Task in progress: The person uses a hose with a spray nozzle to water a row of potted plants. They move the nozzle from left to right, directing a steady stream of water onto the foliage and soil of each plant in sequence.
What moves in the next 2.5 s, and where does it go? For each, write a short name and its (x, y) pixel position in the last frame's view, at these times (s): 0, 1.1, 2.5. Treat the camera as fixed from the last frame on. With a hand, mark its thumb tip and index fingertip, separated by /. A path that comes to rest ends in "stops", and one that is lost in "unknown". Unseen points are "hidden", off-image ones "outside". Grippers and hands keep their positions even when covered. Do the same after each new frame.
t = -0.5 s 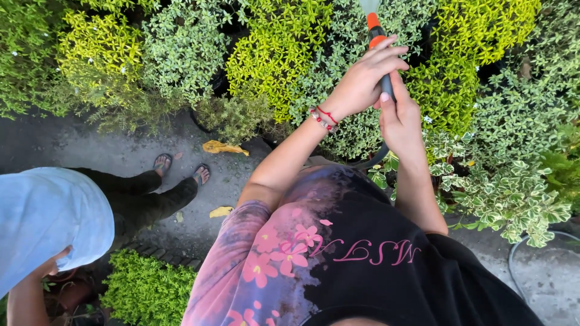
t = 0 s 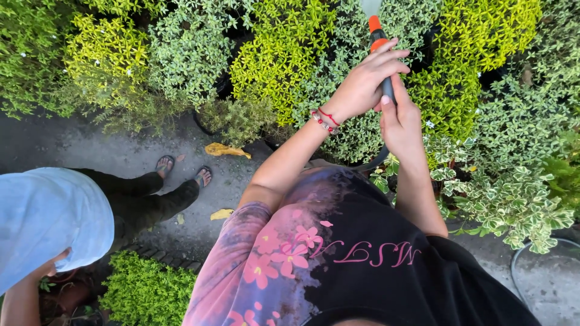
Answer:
orange and gray hose spray nozzle: (382, 56) (431, 58) (301, 69)
left hand: (383, 84)/(406, 73) (431, 79)/(454, 77) (324, 88)/(336, 78)
right hand: (384, 97)/(392, 71) (424, 105)/(443, 76) (325, 122)/(324, 89)

